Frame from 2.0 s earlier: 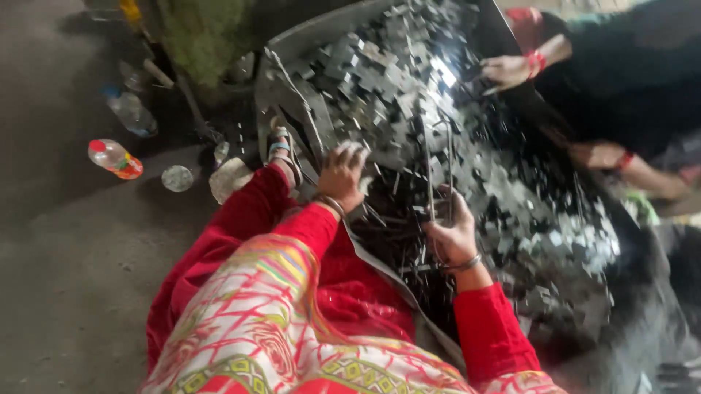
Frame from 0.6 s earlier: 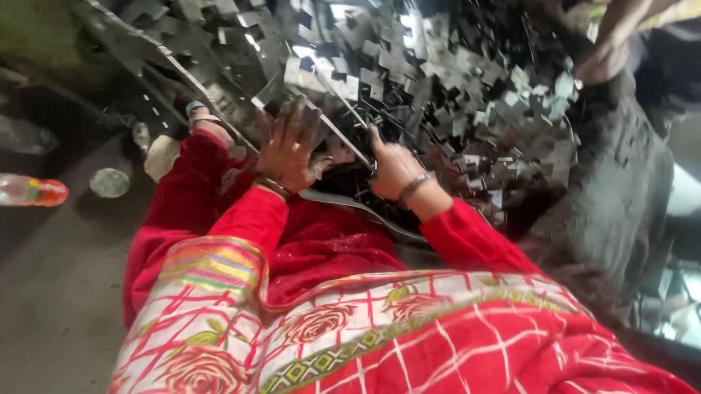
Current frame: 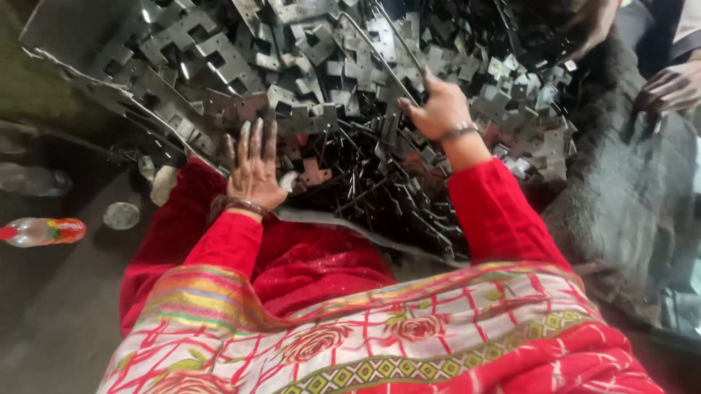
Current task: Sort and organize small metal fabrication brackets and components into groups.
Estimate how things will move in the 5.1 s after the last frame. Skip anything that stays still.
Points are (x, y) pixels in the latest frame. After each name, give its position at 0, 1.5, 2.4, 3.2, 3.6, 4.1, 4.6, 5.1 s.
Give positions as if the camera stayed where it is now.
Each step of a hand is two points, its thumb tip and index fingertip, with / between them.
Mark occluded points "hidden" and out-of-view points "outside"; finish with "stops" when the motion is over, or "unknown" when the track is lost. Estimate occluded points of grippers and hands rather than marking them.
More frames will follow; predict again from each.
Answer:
U-shaped metal rod: (386, 53) hidden (246, 67) stops
notched steel hinge plate: hidden hidden (317, 99) (319, 109) (255, 129) (407, 165) (601, 206) (596, 202)
notched steel hinge plate: hidden hidden hidden hidden (353, 146) (425, 174) (604, 207) (599, 206)
notched steel hinge plate: hidden hidden hidden hidden hidden hidden (332, 92) (263, 113)
left hand: (295, 177)/(271, 119) (323, 167)/(319, 125) (309, 111)/(313, 90) (319, 136)/(319, 114) (268, 115)/(275, 114) (400, 169)/(396, 136) (347, 102)/(335, 101) (219, 110)/(234, 76)
right hand: (400, 103)/(427, 67) (437, 198)/(449, 169) (380, 165)/(381, 146) (330, 186)/(327, 174) (362, 178)/(359, 167) (440, 204)/(439, 171) (600, 211)/(618, 190) (413, 188)/(408, 158)

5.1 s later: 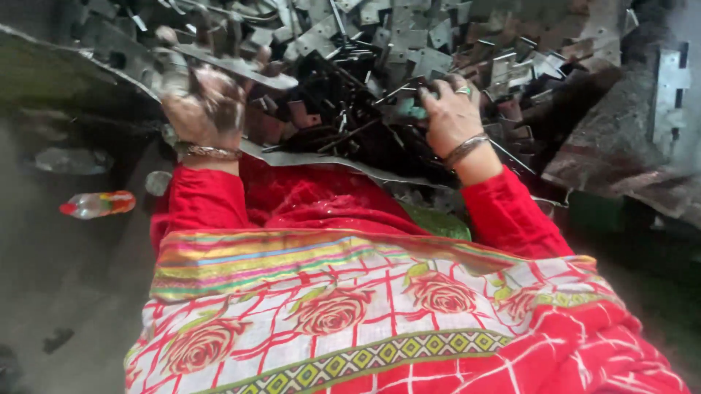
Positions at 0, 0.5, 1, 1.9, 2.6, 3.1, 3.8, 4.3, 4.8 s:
notched steel hinge plate: (232, 66) (324, 84) (237, 85) (566, 113) hidden hidden hidden hidden hidden
notched steel hinge plate: (422, 101) (436, 106) (473, 90) (553, 117) hidden hidden hidden hidden hidden
notched steel hinge plate: hidden hidden hidden hidden (167, 64) (167, 74) (300, 126) (306, 128) (657, 34)
notched steel hinge plate: hidden hidden hidden hidden hidden hidden (415, 97) (376, 100) (652, 43)
left hand: (180, 72)/(188, 25) (351, 119)/(335, 104) (218, 73)/(235, 67) (267, 103)/(240, 54) (165, 59)/(155, 49) (115, 53)/(129, 36) (303, 129)/(303, 123) (303, 95)/(321, 84) (294, 139)/(293, 122)
right hand: (429, 121)/(420, 87) (441, 130)/(431, 115) (496, 72)/(505, 62) (552, 130)/(569, 96) (345, 109)/(331, 86) (298, 107)/(296, 100) (439, 100)/(439, 77) (387, 111)/(382, 64) (638, 58)/(654, 31)

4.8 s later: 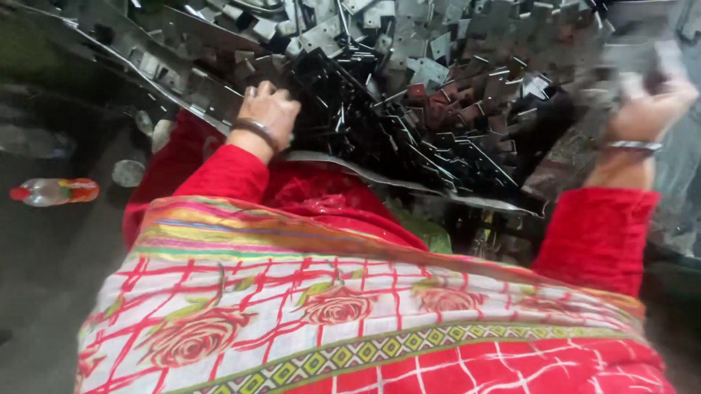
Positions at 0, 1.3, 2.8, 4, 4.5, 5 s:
notched steel hinge plate: (641, 60) (631, 92) hidden hidden hidden hidden
notched steel hinge plate: (635, 68) (636, 95) hidden hidden hidden hidden
notched steel hinge plate: hidden (331, 44) (636, 96) hidden hidden hidden
notched steel hinge plate: hidden (456, 11) (639, 99) hidden hidden hidden
notched steel hinge plate: hidden hidden hidden (293, 73) (288, 83) (391, 105)
notched steel hinge plate: hidden hidden hidden (477, 49) (428, 71) (394, 107)
left hand: (290, 131)/(291, 114) (333, 53)/(334, 41) (261, 104)/(268, 62) (320, 87)/(313, 66) (303, 90)/(306, 84) (358, 118)/(356, 90)
right hand: (621, 82)/(636, 58) (465, 2)/outside (619, 111)/(636, 94) (488, 23)/(487, 21) (425, 85)/(426, 42) (413, 133)/(397, 100)

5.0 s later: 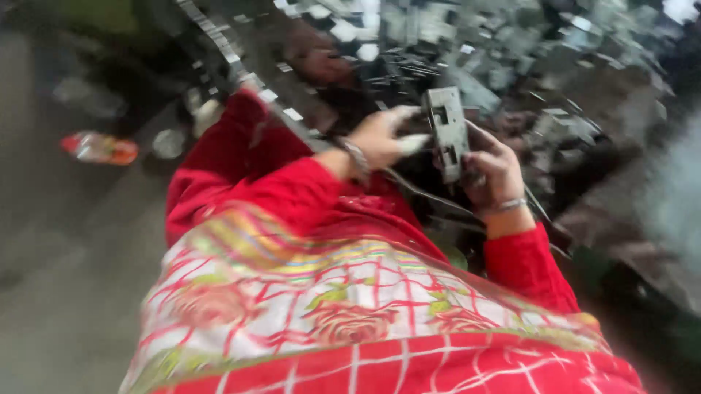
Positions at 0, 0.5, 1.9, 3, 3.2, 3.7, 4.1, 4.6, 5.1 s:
notched steel hinge plate: (447, 134) outside outside hidden hidden hidden hidden hidden hidden
notched steel hinge plate: (451, 137) outside outside hidden hidden hidden hidden hidden hidden
notched steel hinge plate: hidden hidden (401, 36) (675, 84) outside outside stops
notched steel hinge plate: hidden hidden (599, 112) (667, 94) outside outside stops
notched steel hinge plate: hidden hidden hidden hidden hidden (460, 69) (506, 72) (531, 110) (474, 114)
left hand: (408, 138)/(411, 111) (337, 94)/(337, 87) (379, 26)/(375, 27) (349, 79)/(349, 58) (349, 77)/(347, 59) (379, 18)/(373, 15) (412, 75)/(428, 60) (421, 98)/(438, 86) (410, 99)/(429, 93)
right hand: (461, 163)/(451, 129) (692, 200)/outside (553, 123)/(561, 105) (654, 132)/(674, 113) outside (463, 85)/(464, 46) (498, 78)/(502, 71) (528, 133)/(550, 100) (471, 140)/(481, 97)

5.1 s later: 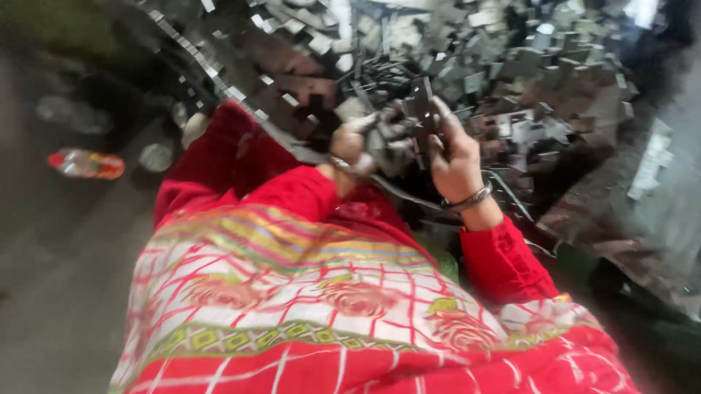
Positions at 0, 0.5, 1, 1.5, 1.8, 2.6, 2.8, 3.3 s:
notched steel hinge plate: (424, 120) (455, 127) (684, 155) (647, 142) (647, 142) hidden hidden hidden
notched steel hinge plate: hidden hidden hidden (332, 67) (354, 134) (346, 148) (343, 147) (327, 92)
notched steel hinge plate: hidden hidden hidden (442, 113) (442, 117) (498, 138) (495, 127) (496, 100)
left hand: (369, 110)/(386, 103) (315, 139)/(304, 119) (326, 125)/(317, 115) (338, 86)/(336, 77) (344, 152)/(345, 132) (336, 150)/(345, 145) (333, 150)/(347, 144) (339, 107)/(345, 100)
right hand: (427, 145)/(432, 104) (470, 142)/(464, 115) (659, 171)/(673, 151) (456, 127)/(464, 108) (460, 125)/(462, 115) (528, 153)/(514, 136) (492, 130)/(503, 111) (499, 104)/(499, 86)

